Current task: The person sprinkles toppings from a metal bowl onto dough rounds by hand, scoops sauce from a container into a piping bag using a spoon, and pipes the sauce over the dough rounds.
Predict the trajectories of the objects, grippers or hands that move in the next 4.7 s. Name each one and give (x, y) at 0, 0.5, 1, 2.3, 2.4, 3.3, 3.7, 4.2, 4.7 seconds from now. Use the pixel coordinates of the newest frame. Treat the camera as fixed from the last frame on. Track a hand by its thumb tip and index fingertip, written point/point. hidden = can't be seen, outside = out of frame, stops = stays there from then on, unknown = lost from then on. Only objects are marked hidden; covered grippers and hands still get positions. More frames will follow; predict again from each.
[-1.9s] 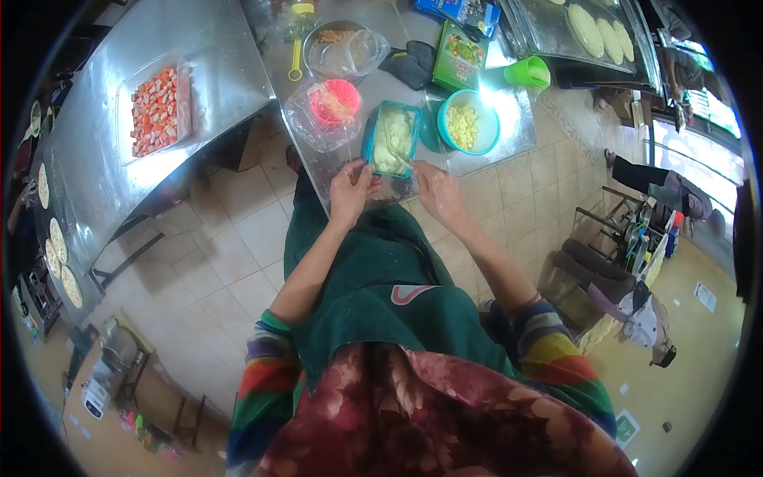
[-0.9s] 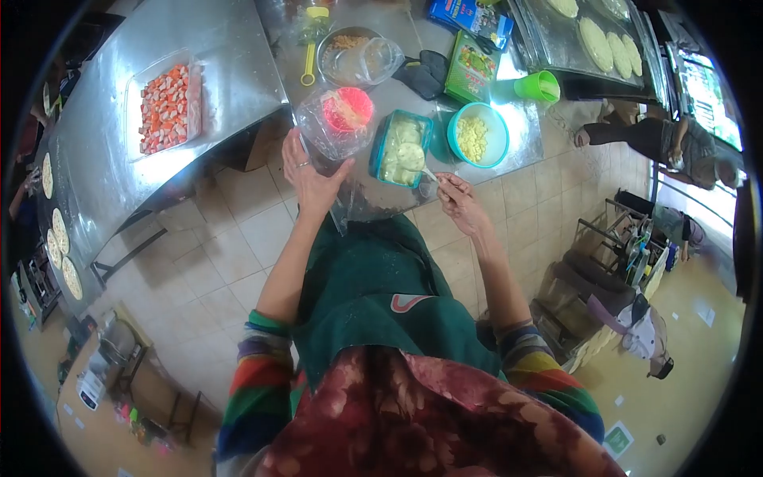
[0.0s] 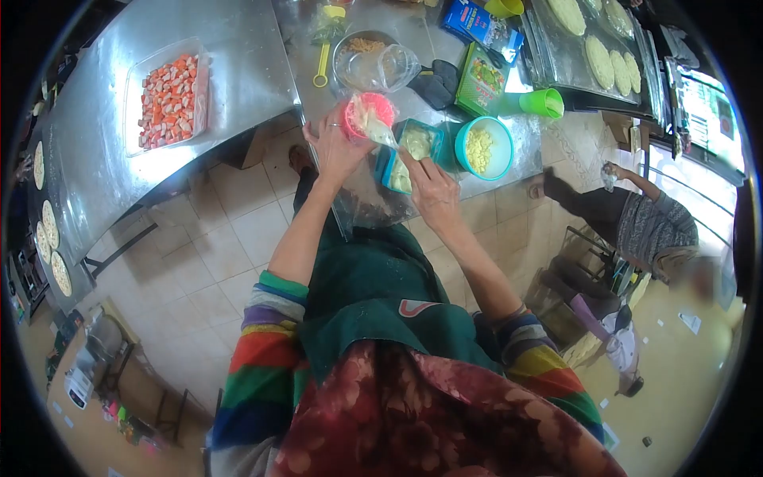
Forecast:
metal spoon: (390, 141) (388, 135) (435, 153) (437, 173) (440, 163) (438, 152) (422, 183) (418, 189) (431, 176)
left hand: (380, 143)/(348, 102) (383, 145)/(350, 105) (372, 158)/(330, 123) (359, 171)/(330, 143) (367, 162)/(330, 127) (381, 146)/(343, 109) (375, 185)/(383, 184) (374, 185)/(381, 181) (353, 180)/(340, 161)
right hand: (416, 175)/(403, 151) (409, 149)/(401, 149) (454, 168)/(449, 159) (457, 189)/(446, 184) (460, 179)/(449, 173) (458, 174)/(454, 161) (441, 195)/(438, 190) (439, 198)/(430, 198) (450, 189)/(440, 186)

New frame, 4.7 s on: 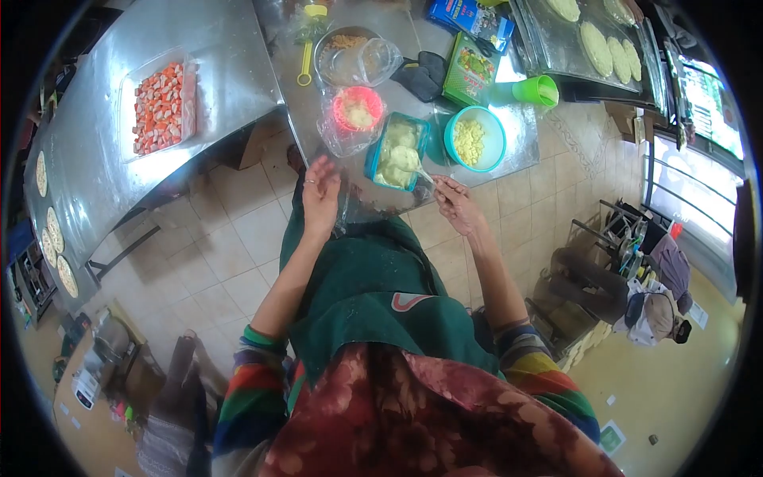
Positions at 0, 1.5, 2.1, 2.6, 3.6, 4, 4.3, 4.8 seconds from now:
metal spoon: (418, 169) (403, 177) (404, 183) (410, 176) (394, 145) (410, 161) (402, 185) (403, 182)
left hand: (338, 176)/(325, 158) (357, 186)/(363, 181) (361, 181)/(370, 175) (356, 184)/(363, 176) (370, 135)/(324, 84) (341, 181)/(343, 177) (357, 177)/(374, 178) (358, 176)/(373, 178)
right hand: (438, 182)/(429, 179) (419, 187)/(415, 181) (424, 189)/(415, 191) (432, 185)/(422, 185) (433, 178)/(418, 151) (426, 173)/(420, 165) (419, 192)/(414, 188) (426, 190)/(416, 190)

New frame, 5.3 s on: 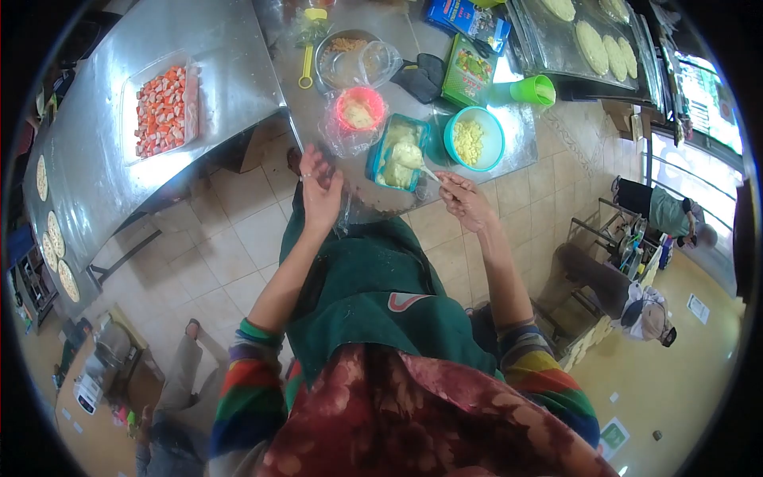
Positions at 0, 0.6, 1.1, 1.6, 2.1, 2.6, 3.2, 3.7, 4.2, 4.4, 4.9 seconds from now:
metal spoon: (422, 167) (382, 132) (411, 152) (404, 182) (404, 183) (403, 184) (395, 123) (389, 138) (389, 136) (415, 157) (416, 175)
left hand: (342, 173)/(312, 147) (371, 135)/(328, 82) (353, 169)/(320, 146) (364, 175)/(373, 172) (363, 175)/(372, 172) (360, 174)/(372, 172) (355, 147)/(308, 107) (371, 134)/(326, 82) (374, 133)/(327, 83) (376, 133)/(327, 84) (324, 111)/(332, 113)
right hand: (443, 178)/(432, 175) (412, 170)/(392, 141) (440, 169)/(432, 159) (425, 190)/(422, 186) (421, 191)/(415, 192) (425, 191)/(415, 192) (415, 144)/(409, 132) (423, 173)/(408, 147) (413, 153)/(402, 151) (435, 170)/(427, 163) (405, 112)/(398, 107)

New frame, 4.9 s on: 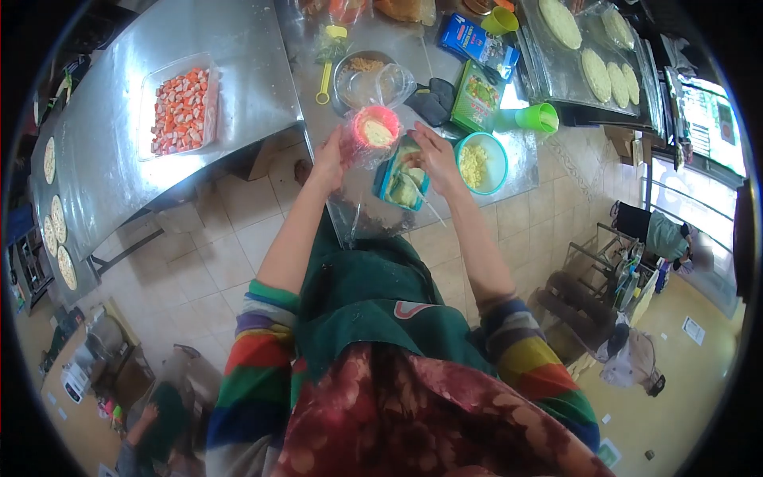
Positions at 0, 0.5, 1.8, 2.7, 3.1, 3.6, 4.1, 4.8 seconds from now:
clear plastic piping bag: (371, 137) (371, 133) (290, 177) (84, 360) (43, 360) hidden hidden hidden
left hand: (340, 128)/(346, 130) (332, 120)/(331, 122) (306, 253)/(275, 169) (78, 385)/(78, 378) unknown
right hand: (417, 135)/(410, 129) (407, 131)/(404, 129) (300, 204)/(302, 206) (94, 353)/(96, 351) (47, 325)/(49, 324) unknown

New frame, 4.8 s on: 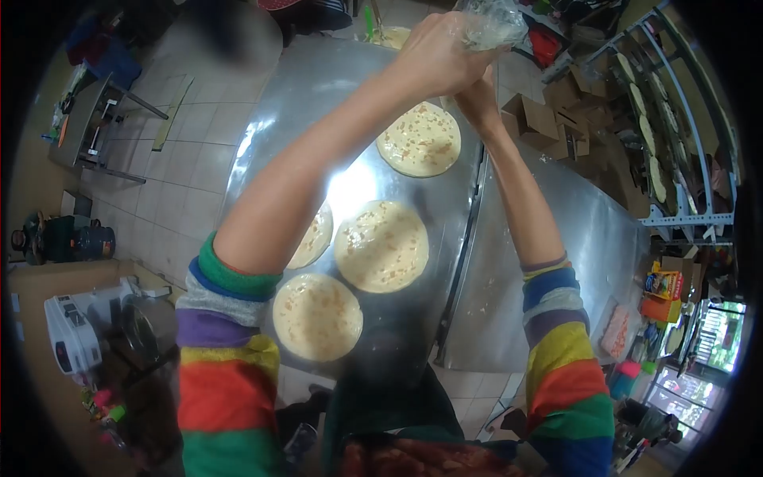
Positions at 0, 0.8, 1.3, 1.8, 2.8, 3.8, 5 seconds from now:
clear plastic piping bag: (486, 33) (442, 55) (435, 57) (435, 60) (452, 68) (399, 73) (452, 86)
left hand: (507, 53)/(499, 36) (451, 56)/(452, 49) (442, 56)/(441, 55) (437, 53)/(437, 53) (450, 55)/(449, 58) (402, 57)/(401, 56) (439, 84)/(447, 74)
right hand: (435, 64)/(439, 51) (423, 65)/(424, 57) (423, 63)/(420, 60) (428, 67)/(423, 65) (445, 74)/(441, 73) (393, 71)/(387, 70) (445, 95)/(440, 91)

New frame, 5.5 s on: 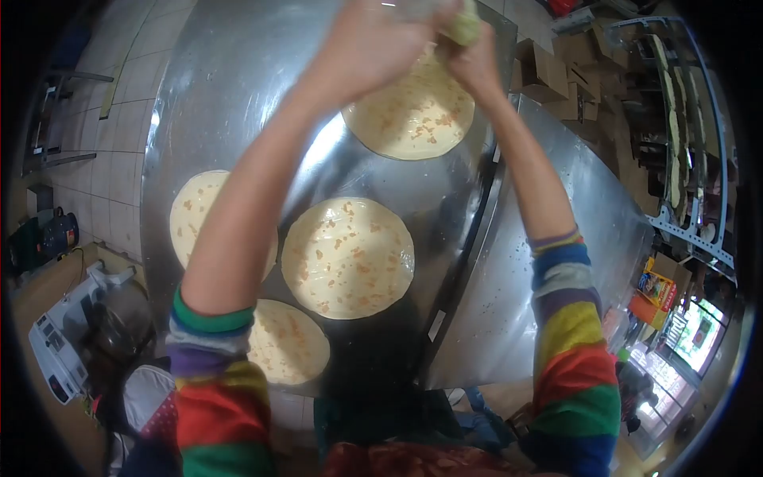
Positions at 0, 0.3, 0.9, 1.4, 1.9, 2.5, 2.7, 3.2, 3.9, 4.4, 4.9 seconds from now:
clear plastic piping bag: (459, 21) (434, 20) (482, 40) (467, 42) (377, 36) (372, 44) (482, 66) (449, 65) (446, 83) (445, 73) (612, 19)
left hand: (465, 8)/(470, 5) (432, 7)/(440, 1) (492, 32)/(491, 20) (465, 40)/(471, 18) (383, 19)/(394, 6) (373, 15)/(378, 12) (456, 67)/(471, 50) (449, 58)/(449, 52) (447, 77)/(451, 63) (458, 61)/(463, 55) (527, 29)/(558, 43)
right hand: (434, 30)/(426, 22) (413, 27)/(403, 22) (458, 49)/(450, 40) (440, 51)/(434, 42) (367, 33)/(349, 21) (358, 42)/(336, 29) (446, 69)/(438, 57) (417, 68)/(410, 59) (414, 93)/(403, 83) (416, 82)/(406, 84) (399, 40)/outside

